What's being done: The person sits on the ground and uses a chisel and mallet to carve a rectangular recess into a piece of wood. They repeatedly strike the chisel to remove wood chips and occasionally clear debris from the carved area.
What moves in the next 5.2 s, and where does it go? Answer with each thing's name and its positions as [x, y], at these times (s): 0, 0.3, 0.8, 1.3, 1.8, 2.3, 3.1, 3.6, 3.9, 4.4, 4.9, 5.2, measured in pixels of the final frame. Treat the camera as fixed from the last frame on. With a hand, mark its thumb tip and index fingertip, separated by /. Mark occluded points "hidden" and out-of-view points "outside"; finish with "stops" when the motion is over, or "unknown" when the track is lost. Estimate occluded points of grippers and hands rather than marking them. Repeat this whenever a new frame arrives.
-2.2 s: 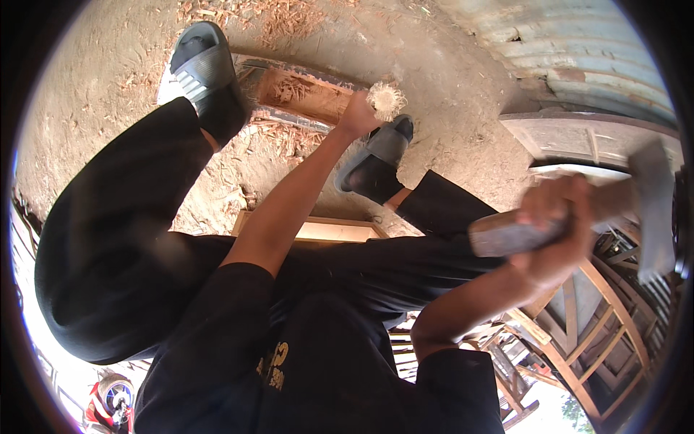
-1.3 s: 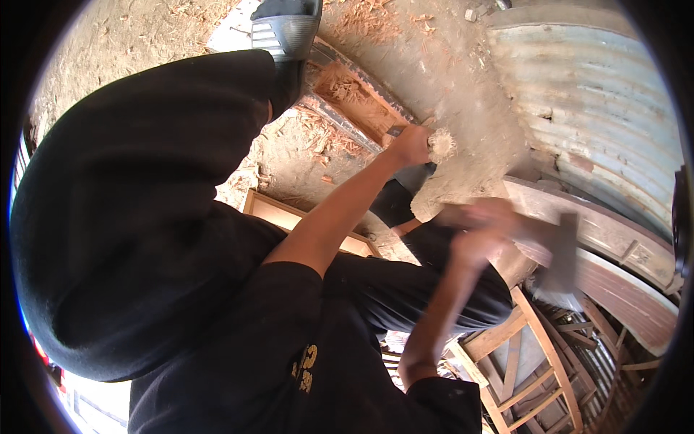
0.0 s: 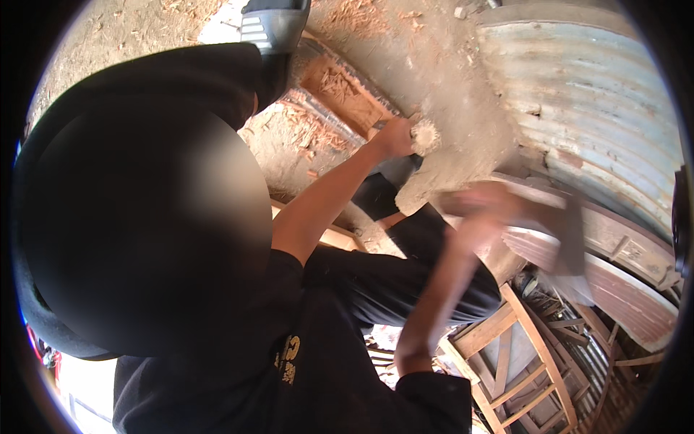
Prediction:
chisel with frayed wooden handle: [420, 136] [421, 137] [417, 145] [410, 100] [388, 88] [389, 102] [402, 134] [412, 147] [411, 143] [407, 140] [414, 148] [411, 147]
hatchet with wooden handle: [531, 217] [482, 176] [439, 183] [449, 195] [445, 187] [443, 190] [408, 184] [524, 243] [445, 193] [422, 191] [550, 249] [460, 189]
left hand: [419, 148]/[415, 135] [422, 150]/[416, 138] [423, 152]/[419, 140] [429, 118]/[426, 105] [410, 101]/[396, 82] [408, 120]/[403, 109] [414, 154]/[413, 141] [421, 162]/[415, 143] stops
right hand: [502, 199]/[486, 208] [452, 188]/[447, 198] [409, 192]/[410, 201] [434, 193]/[431, 202] [429, 184]/[425, 192] [428, 186]/[425, 196] [386, 193]/[384, 205] [487, 213]/[474, 216] [416, 199]/[412, 210] [397, 198]/[395, 210] [520, 223]/[504, 225] [435, 199]/[431, 207]

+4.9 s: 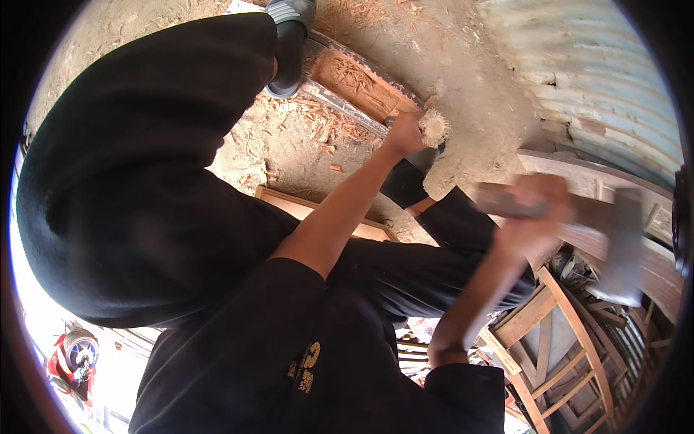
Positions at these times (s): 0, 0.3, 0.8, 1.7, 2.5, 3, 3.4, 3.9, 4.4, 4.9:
chisel with frayed wooden handle: [429, 128] [426, 128] [420, 126] [394, 32] [387, 72] [393, 80] [416, 118] [433, 122] stops
hatchet with wooden handle: [582, 214] [480, 162] [440, 161] [477, 173] [469, 170] [462, 169] [470, 172] [599, 224] [537, 170] [477, 152]
left hand: [438, 140]/[429, 124] [436, 142]/[429, 123] [433, 138]/[427, 121] [412, 45]/[400, 53] [407, 86]/[403, 86] [413, 95]/[407, 91] [423, 125]/[423, 112] [439, 134]/[432, 117] [436, 131]/[432, 108] [435, 129]/[431, 107]
right hand: [548, 189]/[531, 194] [456, 176]/[454, 185] [434, 172]/[434, 182] [456, 175]/[451, 182] [448, 172]/[444, 180] [443, 171]/[440, 182] [450, 179]/[445, 188] [566, 204]/[552, 208] [499, 172]/[491, 184] [456, 158]/[452, 169]

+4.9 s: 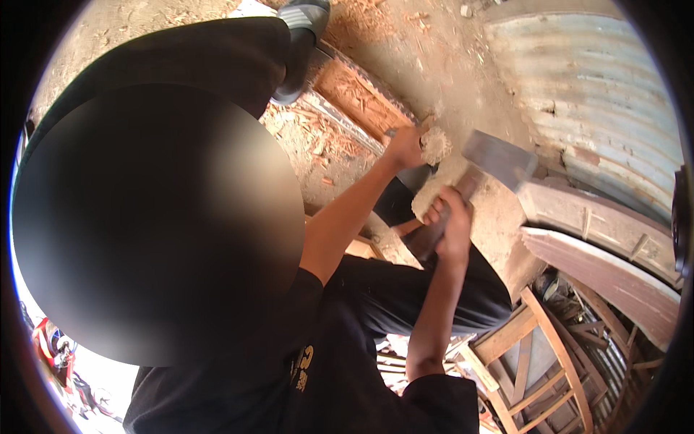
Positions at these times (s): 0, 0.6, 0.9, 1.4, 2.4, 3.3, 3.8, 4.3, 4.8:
chisel with frayed wooden handle: [430, 144] [432, 146] [433, 148] [432, 149] [429, 165] [398, 83] [340, 38] [372, 72] [385, 94]
hatchet with wooden handle: [471, 182] [460, 180] [611, 267] [501, 194] [481, 214] [481, 210] [477, 205] [475, 204] [471, 200]
left hand: [432, 153]/[430, 130] [430, 157]/[430, 138] [431, 158]/[431, 143] [437, 157]/[433, 142] [430, 168]/[431, 157] [411, 71]/[400, 79] [358, 29]/[347, 38] [385, 64]/[376, 76] [393, 76]/[384, 88]
right hand: [450, 187]/[444, 197] [433, 192]/[432, 204] [587, 239]/[572, 250] [478, 194]/[469, 203] [463, 210]/[461, 216] [466, 207]/[461, 212] [462, 204]/[456, 207] [461, 202]/[455, 208] [455, 199]/[451, 206]

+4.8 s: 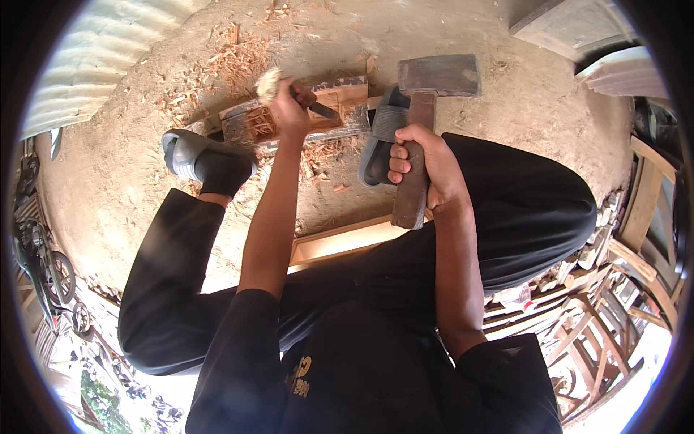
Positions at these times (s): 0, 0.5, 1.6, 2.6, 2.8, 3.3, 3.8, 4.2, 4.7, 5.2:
chisel with frayed wooden handle: [295, 95] [232, 109] [304, 88] [337, 107] [353, 101] [355, 105] [367, 107] [372, 105] [360, 111] [360, 108]
hatchet with wooden handle: [423, 113] [424, 114] [416, 116] [415, 116] [450, 87] [388, 93] [419, 108] [375, 149] [379, 147] [540, 91]
left hand: [283, 78]/[288, 93] [230, 91]/[235, 104] [327, 83]/[322, 83] [357, 107]/[349, 90] [366, 109]/[351, 88] [367, 108]/[357, 92] [369, 115]/[354, 96] [370, 108]/[356, 90] [374, 111]/[357, 95] [367, 113]/[352, 96]
right hand: [400, 129]/[405, 139] [403, 129]/[405, 138] [393, 132]/[399, 142] [365, 142]/[372, 153] [360, 112]/[369, 139] [333, 131]/[347, 147] [376, 144]/[382, 149] [362, 173]/[371, 184] [367, 169]/[376, 179] [447, 72]/[439, 90]

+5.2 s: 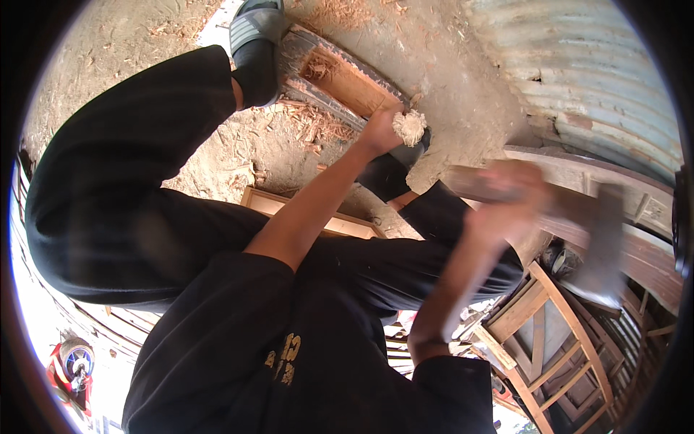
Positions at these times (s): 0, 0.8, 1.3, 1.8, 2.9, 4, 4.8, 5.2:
chisel with frayed wooden handle: [406, 126] [399, 123] [401, 122] [373, 131] [380, 82] [420, 123] stops
hatchet with wooden handle: [561, 206] [423, 158] [559, 228] [556, 235] [544, 229] [534, 231] [465, 177] [513, 179]
left hand: [408, 132]/[407, 113] [409, 135]/[409, 114] [418, 104]/[405, 99] [381, 158]/[373, 155] [401, 63]/[393, 59] [437, 126]/[427, 113] [427, 134]/[425, 115] [429, 136]/[427, 115]
right hand: [531, 172]/[519, 174] [397, 174]/[400, 184] [544, 221]/[536, 228] [548, 241]/[540, 247] [540, 230]/[534, 239] [530, 232]/[526, 241] [445, 186]/[441, 191] [487, 183]/[480, 184]

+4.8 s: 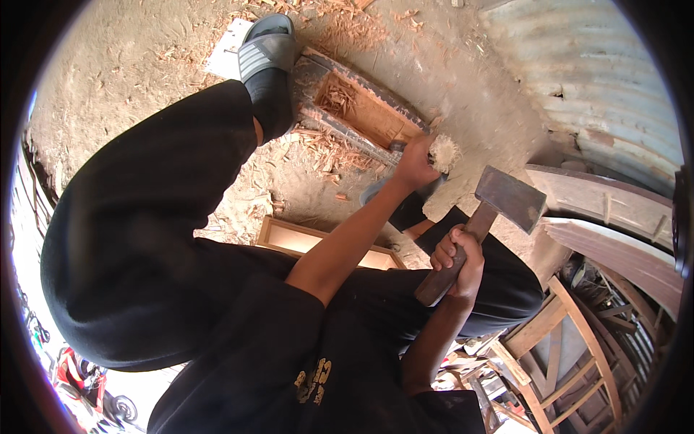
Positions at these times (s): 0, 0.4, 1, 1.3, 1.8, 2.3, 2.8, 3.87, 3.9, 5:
chisel with frayed wooden handle: [436, 153] [439, 154] [437, 156] [438, 157] [435, 160] [433, 162] [434, 164] [422, 142] [432, 121] [406, 95]
hatchet with wooden handle: [483, 219] [530, 227] [511, 211] [505, 225] [583, 264] [575, 255] [496, 212] [527, 230] [527, 228] [572, 146]
left hand: [446, 165]/[444, 144] [448, 167]/[446, 144] [449, 169]/[443, 148] [450, 171]/[445, 151] [448, 171]/[444, 153] [446, 171]/[442, 153] [442, 174]/[437, 160] [441, 150]/[437, 139] [437, 139]/[431, 130] [432, 93]/[411, 97]
right hand: [462, 229]/[457, 233] [504, 231]/[497, 231] [478, 217]/[471, 222] [469, 214]/[461, 222] [552, 235]/[539, 240] [546, 237]/[534, 242] [470, 219]/[467, 228] [510, 232]/[504, 238] [510, 231]/[504, 238] [567, 159]/[561, 165]

